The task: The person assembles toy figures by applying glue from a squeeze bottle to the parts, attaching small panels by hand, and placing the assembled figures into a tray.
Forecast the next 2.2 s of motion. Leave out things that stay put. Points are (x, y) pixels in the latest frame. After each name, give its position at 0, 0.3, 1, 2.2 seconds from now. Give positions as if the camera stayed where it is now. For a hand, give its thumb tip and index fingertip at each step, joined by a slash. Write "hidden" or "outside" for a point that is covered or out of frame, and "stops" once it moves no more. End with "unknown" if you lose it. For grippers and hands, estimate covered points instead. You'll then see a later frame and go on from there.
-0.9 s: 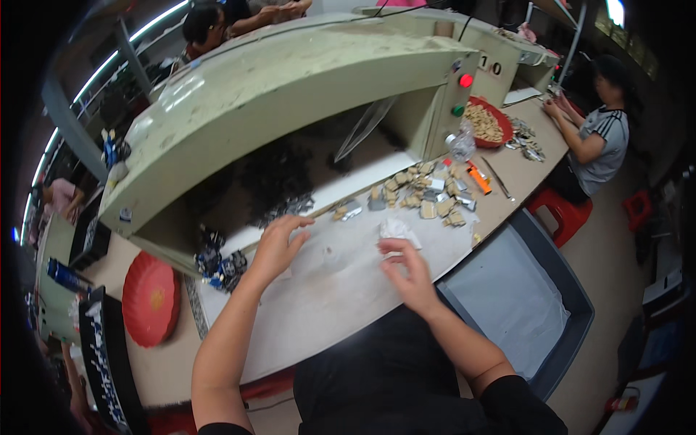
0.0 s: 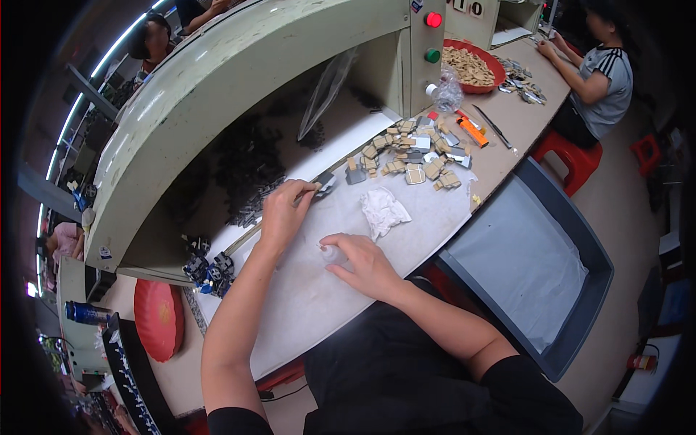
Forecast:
small silver panel with tan tab: (323, 185) (330, 179) (348, 191) (457, 155)
left hand: (311, 195)/(313, 188) (314, 199)/(317, 189) (331, 197)/(331, 190) (252, 188)/(255, 172)
right hand: (330, 266)/(325, 244) (362, 196)/(367, 176) (357, 174)/(368, 190) (459, 160)/(457, 145)

